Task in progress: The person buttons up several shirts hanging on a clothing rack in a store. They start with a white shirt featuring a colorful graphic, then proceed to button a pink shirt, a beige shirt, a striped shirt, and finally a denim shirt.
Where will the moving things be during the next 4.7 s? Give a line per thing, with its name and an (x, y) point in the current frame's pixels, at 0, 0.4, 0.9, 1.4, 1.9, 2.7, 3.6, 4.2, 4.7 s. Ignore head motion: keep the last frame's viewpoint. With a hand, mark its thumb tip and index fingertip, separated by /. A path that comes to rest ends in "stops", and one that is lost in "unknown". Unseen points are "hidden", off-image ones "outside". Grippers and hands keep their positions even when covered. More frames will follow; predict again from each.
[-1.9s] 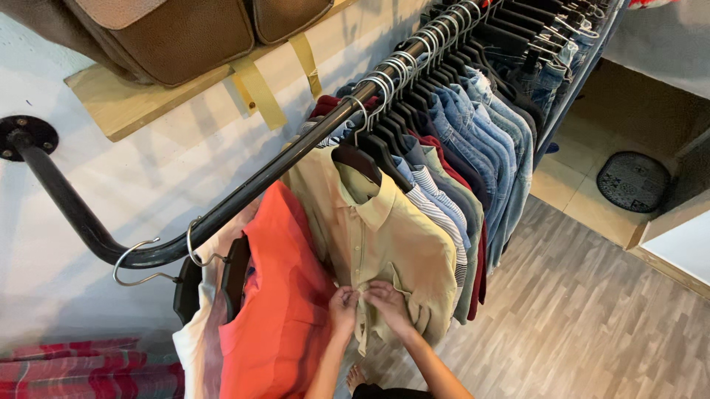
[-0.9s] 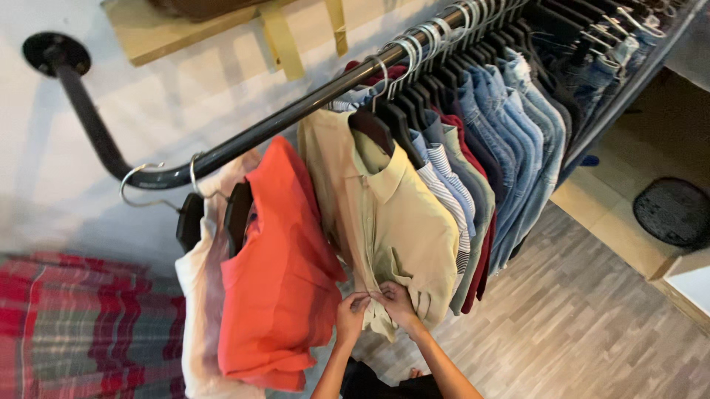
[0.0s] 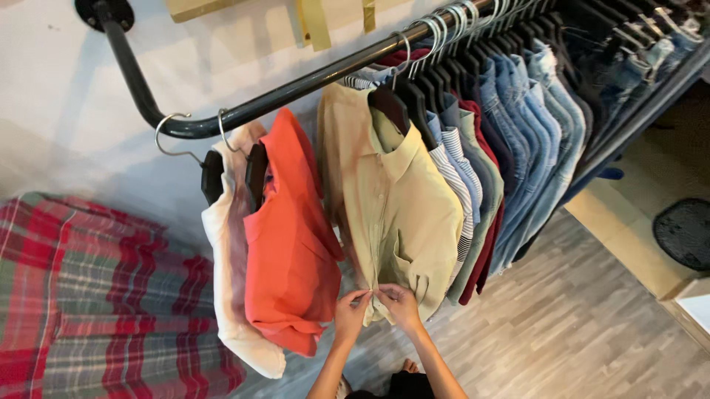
beige button-up shirt: (394, 202) (397, 203) (402, 208) (407, 213) (411, 218) (403, 213) (402, 214) (374, 211) (324, 193)
left hand: (370, 294)/(371, 293) (365, 293)/(367, 293) (363, 294)/(363, 296) (351, 318)/(357, 303) (356, 322)/(352, 317) (351, 320)/(343, 323) (347, 315)/(348, 310) (333, 346)/(334, 339) (355, 358)/(357, 350)
right hand: (376, 291)/(375, 289) (372, 295)/(369, 289) (366, 299)/(369, 292) (358, 317)/(363, 309) (362, 328)/(363, 327) (359, 325)/(359, 319) (363, 322)/(363, 315) (413, 195)/(418, 181) (308, 240)/(312, 217)

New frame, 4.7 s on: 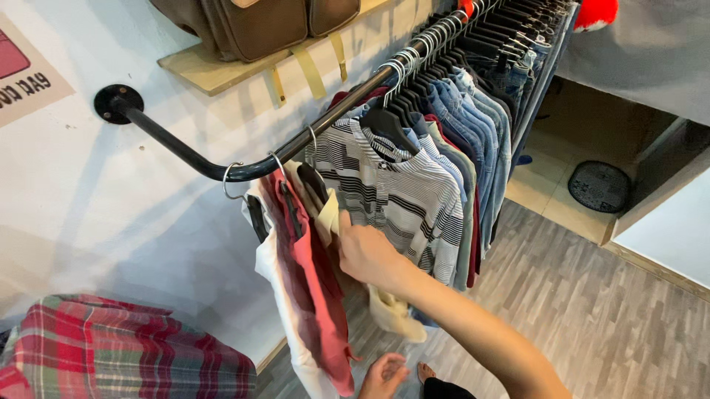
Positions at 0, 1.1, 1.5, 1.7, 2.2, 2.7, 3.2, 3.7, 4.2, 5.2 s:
left hand: (405, 367)/(403, 359) (364, 224)/(367, 220) (390, 187)/(388, 189) (394, 186)/(394, 183) (382, 183)/(383, 181) (385, 182)/(387, 184) (384, 182)/(386, 184) (376, 185)/(379, 188) (382, 189)/(384, 192) (388, 207)/(389, 209)
right hand: (352, 248)/(348, 229) (394, 215)/(388, 213) (404, 208)/(401, 194) (391, 200)/(396, 186) (396, 188)/(394, 186) (394, 192)/(390, 188) (391, 195)/(390, 188) (388, 196)/(390, 196) (384, 210)/(395, 201) (396, 219)/(392, 210)

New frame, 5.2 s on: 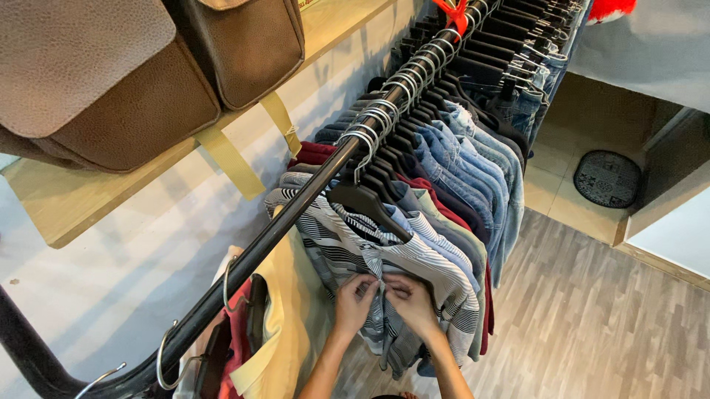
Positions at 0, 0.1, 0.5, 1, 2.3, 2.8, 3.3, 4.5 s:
left hand: (376, 282)/(377, 283) (376, 284)/(377, 285) (375, 289)/(372, 286) (369, 287)/(370, 287) (376, 314)/(376, 314) (374, 323)/(374, 324) (370, 345)/(373, 339) (377, 377)/(374, 374)
right hand: (387, 291)/(382, 277) (387, 292)/(382, 279) (380, 290)/(377, 285) (381, 293)/(380, 287) (381, 311)/(380, 309) (381, 326)/(378, 324) (378, 343)/(379, 341) (390, 377)/(389, 371)

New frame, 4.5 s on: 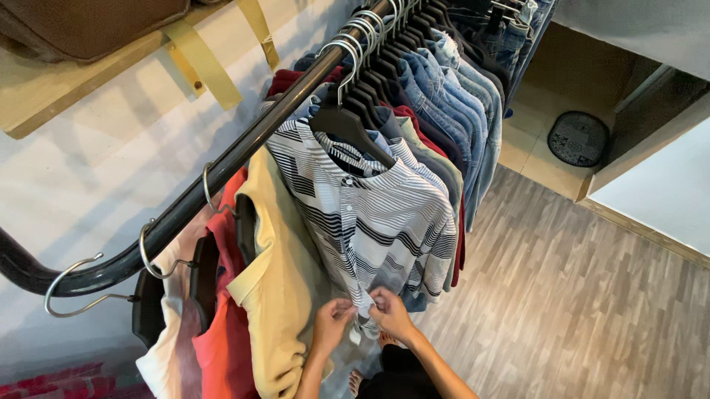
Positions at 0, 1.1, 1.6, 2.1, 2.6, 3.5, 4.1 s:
left hand: (356, 308)/(353, 306) (353, 307)/(351, 308) (351, 302)/(347, 302) (351, 313)/(353, 306) (351, 320)/(345, 320) (352, 334)/(353, 333) (347, 334)/(339, 331)
right hand: (368, 307)/(367, 302) (360, 308)/(358, 305) (360, 306)/(359, 305) (363, 312)/(362, 301) (366, 318)/(363, 316) (358, 335)/(359, 328) (349, 337)/(346, 334)

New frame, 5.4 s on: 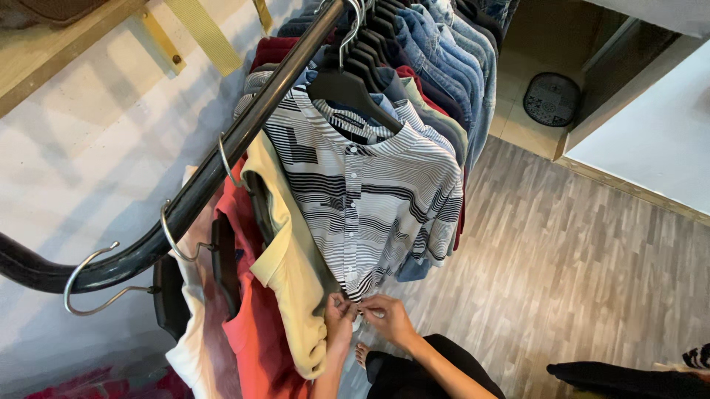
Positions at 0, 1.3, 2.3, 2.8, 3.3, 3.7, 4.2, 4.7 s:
black and white striped shirt: (368, 194) (361, 191) (354, 189) (354, 184) (355, 183) (354, 184) (358, 184) (356, 190)
left hand: (356, 307)/(343, 303) (402, 312)/(387, 301) (426, 333)/(422, 329) (419, 333)/(415, 334) (420, 326)/(417, 327) (418, 324)/(418, 324) (423, 330)/(428, 325) (414, 333)/(417, 341)
right hand: (362, 309)/(358, 306) (398, 298)/(395, 298) (428, 321)/(425, 312) (428, 326)/(424, 323) (427, 320)/(423, 319) (428, 322)/(424, 320) (428, 331)/(423, 325) (427, 339)/(424, 333)

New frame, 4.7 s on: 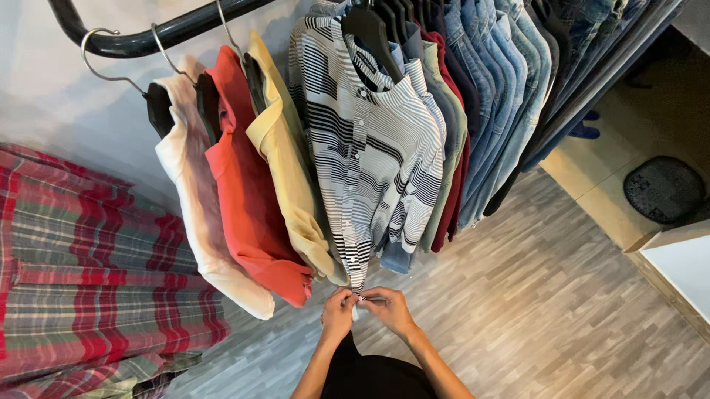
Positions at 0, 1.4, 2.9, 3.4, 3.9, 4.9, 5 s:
black and white striped shirt: (368, 150) (345, 155) (243, 169) (254, 165) (283, 143) (275, 147) (275, 147)
blue denim shirt: hidden (364, 134) (364, 134) (364, 134) (364, 134) (394, 131) (391, 135)
left hand: (356, 297)/(354, 303) (335, 269)/(320, 251) unknown
right hand: (360, 302)/(360, 296) (377, 111)/(393, 113) (239, 115)/(231, 91) (236, 115)/(228, 86) (391, 118)/(380, 109) (404, 139)/(396, 125) (393, 136)/(392, 126)

